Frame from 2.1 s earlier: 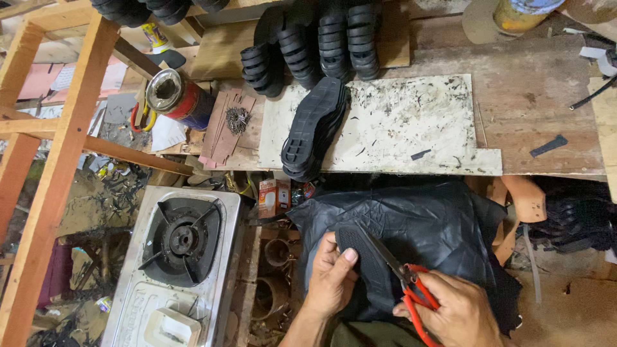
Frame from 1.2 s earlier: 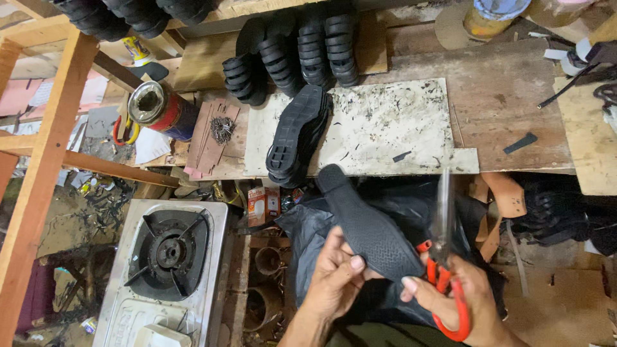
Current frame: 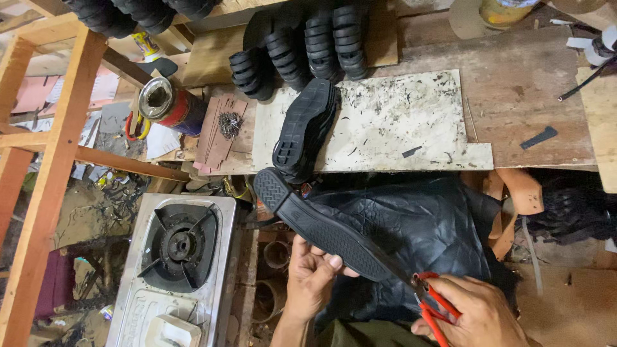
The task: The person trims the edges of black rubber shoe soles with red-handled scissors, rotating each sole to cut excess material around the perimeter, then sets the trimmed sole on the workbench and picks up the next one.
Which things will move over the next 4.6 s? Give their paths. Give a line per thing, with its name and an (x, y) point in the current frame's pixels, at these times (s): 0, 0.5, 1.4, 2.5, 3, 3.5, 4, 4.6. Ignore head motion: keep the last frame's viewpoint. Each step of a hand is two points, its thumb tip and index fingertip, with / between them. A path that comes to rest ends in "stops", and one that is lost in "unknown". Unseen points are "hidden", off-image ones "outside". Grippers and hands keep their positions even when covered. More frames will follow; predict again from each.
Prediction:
red-handled scissors: (418, 285) (420, 289) (423, 286) (409, 276) (435, 297) (408, 290) (400, 271) (409, 261)
black rubber shoe sole: (321, 227) (331, 233) (359, 248) (361, 264) (361, 278) (334, 272) (340, 276) (343, 295)
left hand: (336, 257)/(323, 225) (343, 267)/(336, 235) (365, 284)/(362, 258) (349, 266)/(355, 251) (348, 281)/(353, 263) (307, 231)/(342, 237) (311, 227)/(347, 236) (336, 237)/(363, 265)
right hand: (417, 326)/(426, 279) (421, 327)/(426, 284) (416, 320)/(427, 294) (404, 317)/(413, 267) (445, 341)/(453, 310) (406, 327)/(403, 297) (389, 302)/(405, 262) (411, 296)/(418, 254)

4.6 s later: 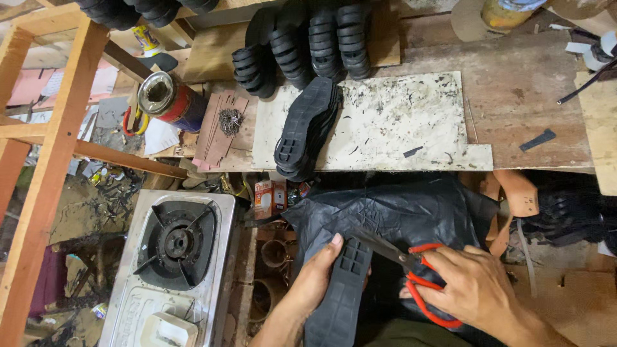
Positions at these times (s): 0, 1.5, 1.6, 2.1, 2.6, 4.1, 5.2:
red-handled scissors: (408, 260) (412, 260) (411, 259) (410, 259) (414, 260) (416, 308) (406, 303)
black rubber shoe sole: (342, 294) (387, 121) stops
black rubber shoe sole: (303, 121) (303, 121) (303, 121) (307, 111) (372, 249) (308, 239) (337, 250)
left hand: (335, 236)/(362, 264) (394, 172)/(377, 160) (398, 176)/(379, 159) (304, 134)/(292, 121) (370, 249)/(361, 238) (337, 259)/(332, 232) (351, 265)/(352, 261)
right hand: (409, 295)/(417, 254) (413, 286)/(417, 265) (411, 286)/(420, 264) (411, 281)/(426, 263) (414, 279)/(427, 256) (420, 345)/(416, 301) (407, 338)/(407, 296)

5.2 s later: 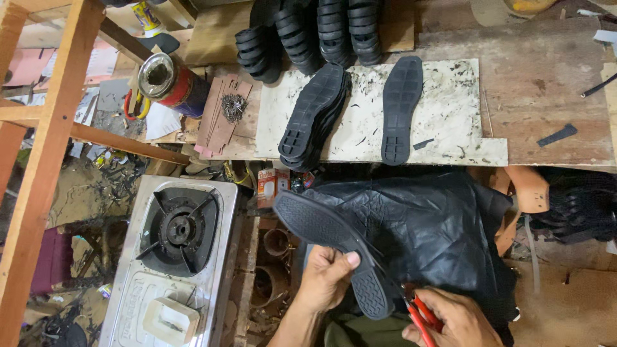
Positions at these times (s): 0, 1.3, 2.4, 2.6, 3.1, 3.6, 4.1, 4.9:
red-handled scissors: (408, 297) (406, 291) (401, 276) (400, 272) (405, 280) (403, 277) (409, 273) (421, 290)
black rubber shoe sole: (339, 243) (361, 262) (366, 268) (366, 268) (357, 258) (367, 268) (351, 261) (351, 275)
left hand: (353, 258)/(355, 254) (352, 253)/(355, 238) (358, 263)/(359, 244) (357, 265)/(358, 248) (341, 243)/(346, 223) (353, 258)/(362, 240) (343, 255)/(349, 250) (345, 272)/(351, 267)
right hand: (407, 332)/(408, 289) (409, 313)/(407, 288) (392, 310)/(406, 268) (392, 309)/(403, 267) (399, 314)/(405, 270) (402, 308)/(405, 276) (407, 317)/(412, 266) (426, 335)/(425, 287)

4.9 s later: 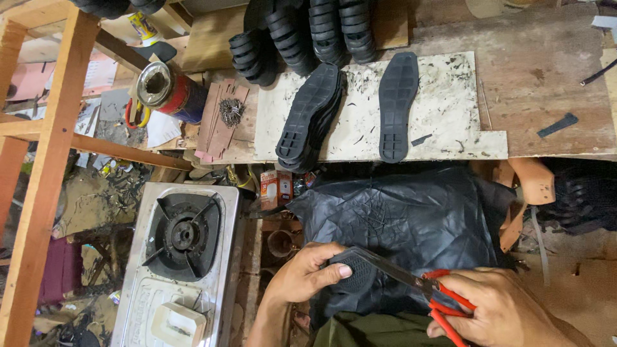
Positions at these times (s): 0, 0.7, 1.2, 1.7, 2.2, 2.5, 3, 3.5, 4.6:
red-handled scissors: (426, 286) (430, 288) (431, 285) (424, 232) (427, 252) (422, 268) (412, 273) (417, 279) (420, 281)
black rubber shoe sole: (355, 274) (357, 273) (358, 273) (385, 267) (355, 236) (301, 228) (301, 229) (301, 229) (317, 240)
left hand: (349, 271)/(354, 266) (350, 272)/(356, 268) (353, 273)/(358, 268) (377, 299)/(380, 274) (360, 259)/(353, 221) (326, 240)/(317, 222) (323, 245)/(312, 226) (323, 245)/(312, 226) (338, 258)/(336, 242)
right hand: (432, 331)/(430, 283) (437, 330)/(436, 290) (440, 327)/(443, 298) (413, 266)/(421, 259) (415, 289)/(416, 258) (415, 308)/(424, 260) (409, 317)/(416, 263) (415, 323)/(423, 271) (426, 324)/(428, 278)

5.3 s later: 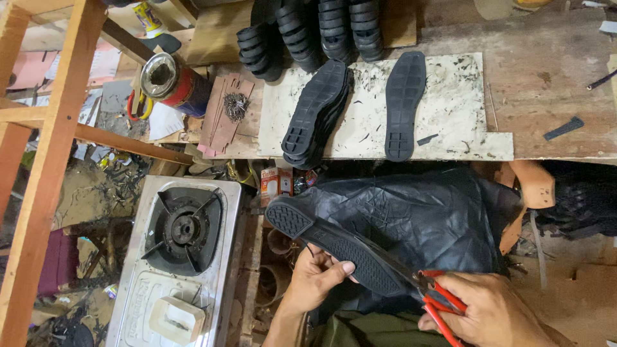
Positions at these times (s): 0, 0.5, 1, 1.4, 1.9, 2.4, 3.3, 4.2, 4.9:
red-handled scissors: (421, 284) (418, 289) (419, 294) (419, 296) (412, 298) (408, 285) (411, 282) (424, 280) (442, 284)
black rubber shoe sole: (335, 245) (342, 246) (346, 246) (357, 260) (352, 259) (370, 265) (358, 251) (356, 256) (354, 266)
left hand: (349, 266)/(347, 247) (343, 253)/(341, 244) (337, 250)/(341, 240) (349, 256)/(350, 244) (351, 248)/(351, 235) (361, 260)/(358, 246) (331, 229)/(339, 215) (350, 263)/(358, 251) (349, 270)/(361, 253)
right hand: (427, 327)/(425, 286) (423, 327)/(422, 288) (423, 331)/(421, 303) (422, 320)/(419, 306) (418, 329)/(412, 302) (411, 309)/(407, 281) (409, 314)/(415, 293) (420, 324)/(425, 274) (444, 328)/(445, 276)

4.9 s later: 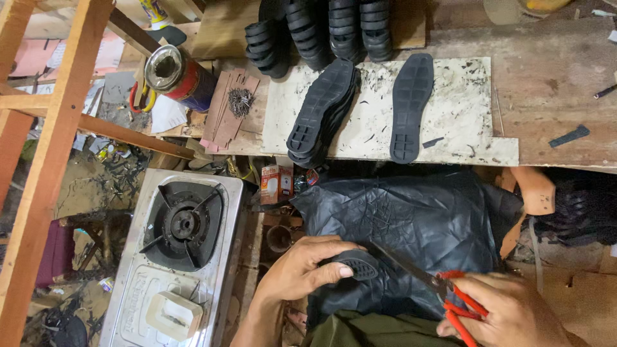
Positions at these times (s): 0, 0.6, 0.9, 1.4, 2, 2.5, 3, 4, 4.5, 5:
red-handled scissors: (442, 287) (449, 296) (435, 267) (419, 257) (512, 209) (451, 285) (450, 256) (438, 242) stops
black rubber shoe sole: (355, 267) (363, 278) (331, 257) (368, 262) (438, 246) (404, 255) (400, 101) (411, 104) stops
black rubber shoe sole: (319, 107) (319, 107) (319, 107) (319, 107) (319, 107) (319, 107) (319, 107) (319, 107) (319, 93) (359, 259)
left hand: (351, 271)/(362, 254) (351, 283)/(357, 262) (323, 224)/(346, 216) (340, 222)/(369, 219) (340, 222)/(338, 212) (390, 242)/(397, 228) (416, 146)/(396, 117) (418, 146)/(406, 111) (317, 113)/(301, 101) (369, 220)/(372, 202)
right hand: (442, 331)/(445, 280) (467, 345)/(474, 309) (426, 297)/(441, 274) (394, 277)/(407, 254) (466, 232)/(475, 215) (413, 293)/(429, 262) (423, 264)/(432, 246) (415, 252)/(426, 238) (414, 251)/(427, 230) (420, 261)/(422, 246)

